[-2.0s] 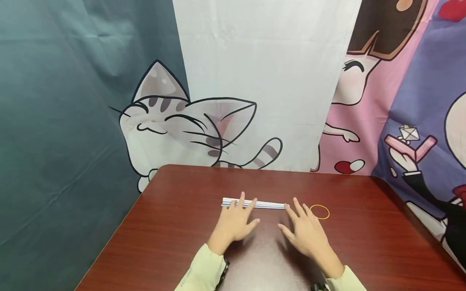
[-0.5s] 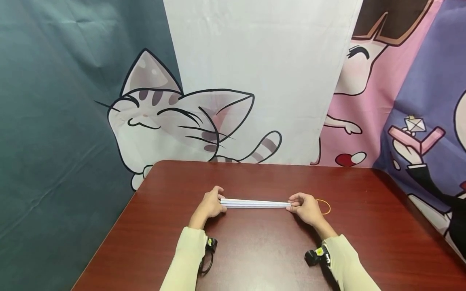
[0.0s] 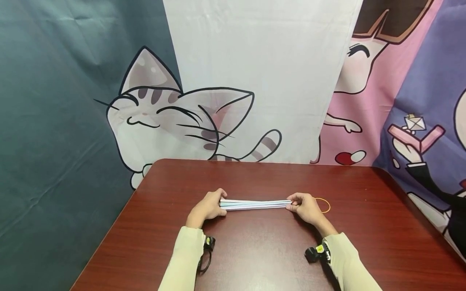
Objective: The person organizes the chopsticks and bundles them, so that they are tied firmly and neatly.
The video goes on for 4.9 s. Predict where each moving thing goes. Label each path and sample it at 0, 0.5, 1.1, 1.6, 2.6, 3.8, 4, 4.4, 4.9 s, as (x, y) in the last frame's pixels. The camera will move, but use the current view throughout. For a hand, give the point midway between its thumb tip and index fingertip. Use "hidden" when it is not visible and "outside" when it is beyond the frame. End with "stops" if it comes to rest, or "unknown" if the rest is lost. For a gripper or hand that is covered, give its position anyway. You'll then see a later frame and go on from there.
bundle of white chopsticks: (256, 205) (255, 207) (255, 207) (256, 208) (257, 210) (262, 196) (263, 192) (264, 182) (269, 177)
left hand: (225, 206) (224, 212) (224, 213) (224, 213) (225, 214) (231, 200) (234, 196) (236, 184) (235, 171)
right hand: (287, 206) (286, 209) (285, 212) (285, 213) (286, 215) (284, 199) (286, 193) (289, 184) (296, 180)

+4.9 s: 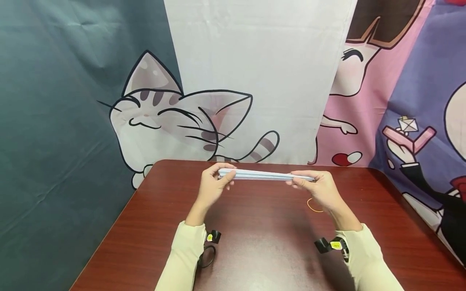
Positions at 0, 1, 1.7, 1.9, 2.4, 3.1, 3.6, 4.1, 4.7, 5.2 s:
bundle of white chopsticks: (266, 175) (271, 175) (272, 174) (272, 172) (272, 170) (273, 169) (274, 167) stops
left hand: (233, 170) (236, 173) (236, 169) (241, 167) (242, 165) (245, 163) (246, 160) (245, 158) (242, 157) (246, 157)
right hand: (292, 179) (297, 179) (298, 177) (297, 175) (297, 172) (301, 171) (299, 166) (287, 162) (286, 162) (293, 158)

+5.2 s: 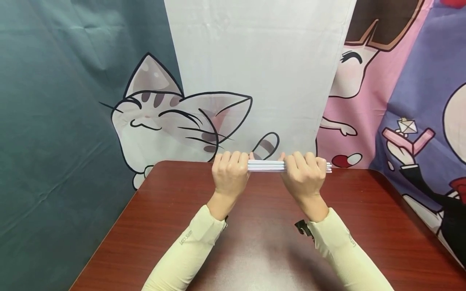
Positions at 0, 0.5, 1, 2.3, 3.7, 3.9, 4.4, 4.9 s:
bundle of white chopsticks: (273, 166) (274, 166) (277, 161) (272, 154) (262, 153) stops
left hand: (244, 158) (244, 158) (252, 158) (246, 147) (235, 147) stops
right hand: (291, 159) (293, 161) (297, 155) (290, 149) (338, 159) (323, 180) (324, 207) (323, 202)

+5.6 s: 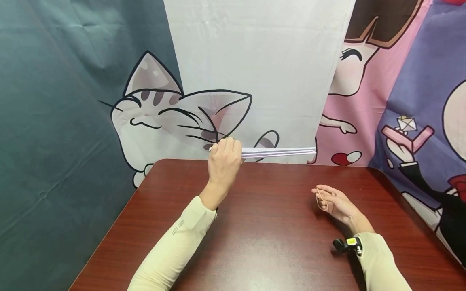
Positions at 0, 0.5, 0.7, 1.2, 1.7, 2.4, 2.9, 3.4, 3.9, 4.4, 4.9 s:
yellow rubber band: (321, 200) (323, 168) (319, 154) (292, 153) (287, 155) (278, 164) (286, 163) (291, 166) (294, 170) (302, 166) (305, 163)
right hand: (320, 193) (317, 166) (312, 153) (287, 153) (283, 153) (277, 163) (280, 169) (286, 169) (292, 174) (302, 160) (309, 155)

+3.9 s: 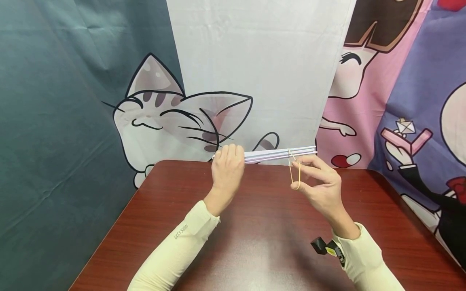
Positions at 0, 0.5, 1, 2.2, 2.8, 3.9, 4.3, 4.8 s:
bundle of white chopsticks: (265, 155) (265, 153) (263, 154) (266, 160) (269, 165) (264, 159) stops
yellow rubber band: (295, 170) (302, 166) (306, 164) (299, 161) (294, 161) (291, 169) (298, 170) (306, 166)
right hand: (293, 175) (302, 160) (309, 156) (291, 161) (288, 163) (286, 178) (298, 168) (309, 160)

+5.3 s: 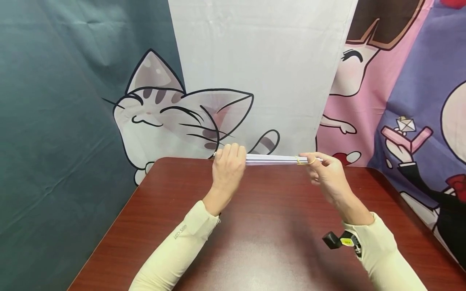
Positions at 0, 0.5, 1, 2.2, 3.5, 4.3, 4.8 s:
bundle of white chopsticks: (267, 159) (271, 162) (270, 159) (282, 165) (287, 170) (281, 159) (282, 159)
yellow rubber band: (306, 161) (303, 161) (300, 159) (296, 166) (286, 170) (280, 159) (284, 159)
left hand: (239, 153) (241, 154) (240, 153) (255, 156) (257, 161) (253, 154) (250, 154)
right hand: (303, 157) (301, 162) (305, 159) (290, 170) (277, 172) (306, 156) (310, 154)

